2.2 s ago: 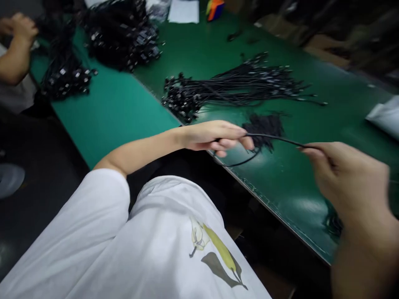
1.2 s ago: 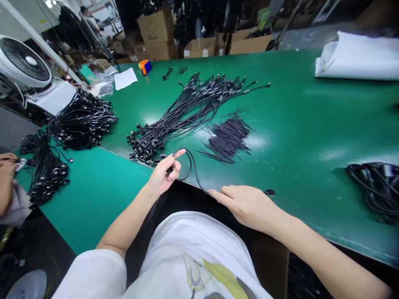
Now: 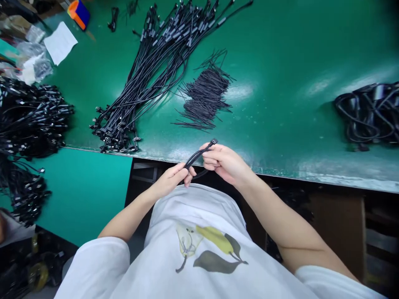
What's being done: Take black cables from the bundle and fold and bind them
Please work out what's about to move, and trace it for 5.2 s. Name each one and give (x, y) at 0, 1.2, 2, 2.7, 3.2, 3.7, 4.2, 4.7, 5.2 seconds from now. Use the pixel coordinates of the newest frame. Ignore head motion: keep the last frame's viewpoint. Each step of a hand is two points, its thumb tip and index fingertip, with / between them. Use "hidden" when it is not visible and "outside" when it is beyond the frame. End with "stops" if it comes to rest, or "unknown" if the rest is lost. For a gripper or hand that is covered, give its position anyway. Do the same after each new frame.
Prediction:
black cable with connectors: (198, 158) (203, 169) (212, 154) (210, 159) (211, 153) (194, 135) (202, 142) (198, 150) (207, 153)
black twist tie: hidden hidden hidden hidden hidden (232, 107) (232, 116) (210, 148) hidden
left hand: (189, 169)/(194, 174) (193, 172)/(207, 170) (211, 167)/(212, 175) (211, 156)/(214, 169) (209, 151)/(213, 163) (196, 136)/(197, 145) (203, 143)/(207, 146) (197, 153)/(203, 147) (200, 159)/(207, 152)
right hand: (200, 154)/(201, 152) (220, 146)/(203, 162) (217, 136)/(209, 155) (220, 130)/(211, 155) (215, 129)/(212, 151) (229, 114)/(235, 113) (238, 127)/(235, 124) (215, 148)/(212, 150) (200, 167)/(200, 168)

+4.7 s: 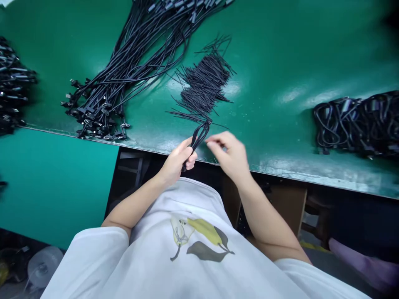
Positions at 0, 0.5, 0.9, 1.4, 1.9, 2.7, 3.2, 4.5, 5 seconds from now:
black cable with connectors: (196, 143) (203, 147) (203, 147) (199, 143) (211, 145) (194, 147) (190, 138) hidden hidden
black cable with connectors: hidden hidden hidden hidden hidden hidden hidden (144, 59) (149, 48)
left hand: (196, 146)/(200, 140) (196, 152)/(202, 145) (201, 156)/(203, 157) (194, 146)/(201, 148) (197, 166)/(211, 168) (204, 157)/(203, 155) (202, 153)/(203, 133) (93, 67)/(98, 69) (95, 105)/(100, 113)
right hand: (212, 141)/(208, 143) (196, 160)/(194, 161) (197, 162)/(196, 166) (197, 150)/(200, 155) (204, 153)/(207, 161) (203, 152)/(204, 160) (200, 148)/(198, 136) (257, 101)/(252, 101) outside/(201, 0)

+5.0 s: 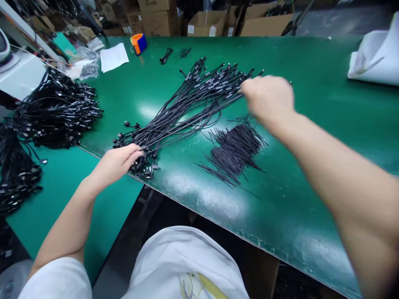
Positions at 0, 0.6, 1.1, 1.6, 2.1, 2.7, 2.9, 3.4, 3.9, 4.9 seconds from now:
black cable with connectors: (196, 121) (191, 215) (218, 204) (200, 190) (219, 225) (225, 227) (225, 234) (240, 239) (228, 253) (224, 199)
left hand: (143, 155)/(142, 159) (191, 197)/(198, 189) (191, 211)/(198, 217) (170, 191)/(181, 195) (227, 246)/(222, 240) (218, 221)/(210, 230) (233, 268)/(221, 231) (230, 243)/(231, 244) (239, 243)/(232, 261) (227, 203)/(220, 213)
right hand: (244, 90)/(243, 95) (235, 234)/(233, 226) (279, 211)/(276, 196) (311, 215)/(293, 197) (228, 258)/(231, 254) (244, 223)/(233, 216) (244, 220)/(229, 222) (305, 255)/(231, 222) (247, 209)/(237, 218) (259, 199)/(263, 204)

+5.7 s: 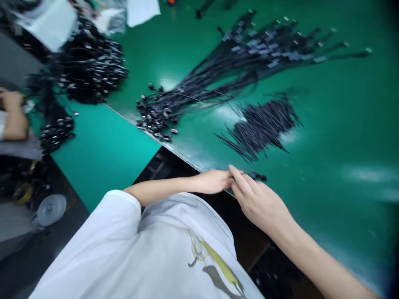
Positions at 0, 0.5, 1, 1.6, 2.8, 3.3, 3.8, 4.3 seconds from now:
black cable with connectors: (246, 177) (230, 187) (218, 196) (238, 191) (234, 181) (247, 176) (246, 184) (253, 173)
left hand: (235, 182)/(244, 182) (228, 189)/(228, 192) (231, 196)/(229, 198) (235, 186)/(239, 191) (231, 207)/(251, 223) (240, 187)/(251, 173) (238, 180)/(259, 162) (252, 168)/(256, 157)

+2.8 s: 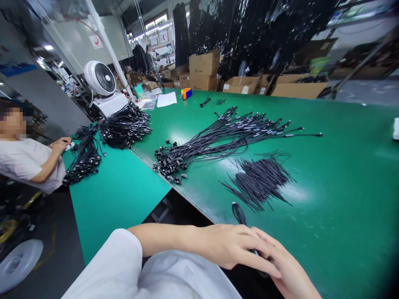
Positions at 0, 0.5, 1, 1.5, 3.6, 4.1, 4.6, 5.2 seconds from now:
black cable with connectors: (245, 228) (257, 227) (259, 236) (263, 225) hidden hidden hidden hidden
black cable with connectors: hidden hidden hidden hidden (206, 152) (247, 119) (233, 216) (237, 211)
left hand: (247, 260)/(272, 285) (253, 238)/(261, 224) (249, 231)/(265, 213) (260, 217)/(262, 208) (197, 162)/(201, 157) unknown
right hand: (251, 234)/(251, 246) (255, 232)/(249, 239) (262, 245)/(261, 254) (267, 235)/(258, 239) (219, 156)/(215, 150) (331, 84)/(308, 88) (256, 228)/(261, 229) (314, 245)/(304, 230)

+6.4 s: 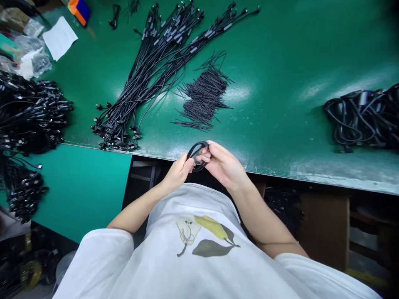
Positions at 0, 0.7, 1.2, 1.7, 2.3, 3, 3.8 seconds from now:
black cable with connectors: (198, 155) (205, 164) (207, 171) (205, 156) (196, 140) (203, 155) (207, 161)
left hand: (194, 156)/(195, 162) (212, 178)/(209, 182) (211, 168)/(217, 177) (206, 156)/(207, 168) (195, 141)/(202, 143) (200, 156)/(197, 165) (202, 164)/(202, 168)
right hand: (211, 143)/(206, 151) (202, 146)/(201, 144) (220, 133)/(210, 147) (212, 131)/(206, 138) (233, 127)/(234, 127) (200, 155)/(200, 158) (198, 166)/(207, 166)

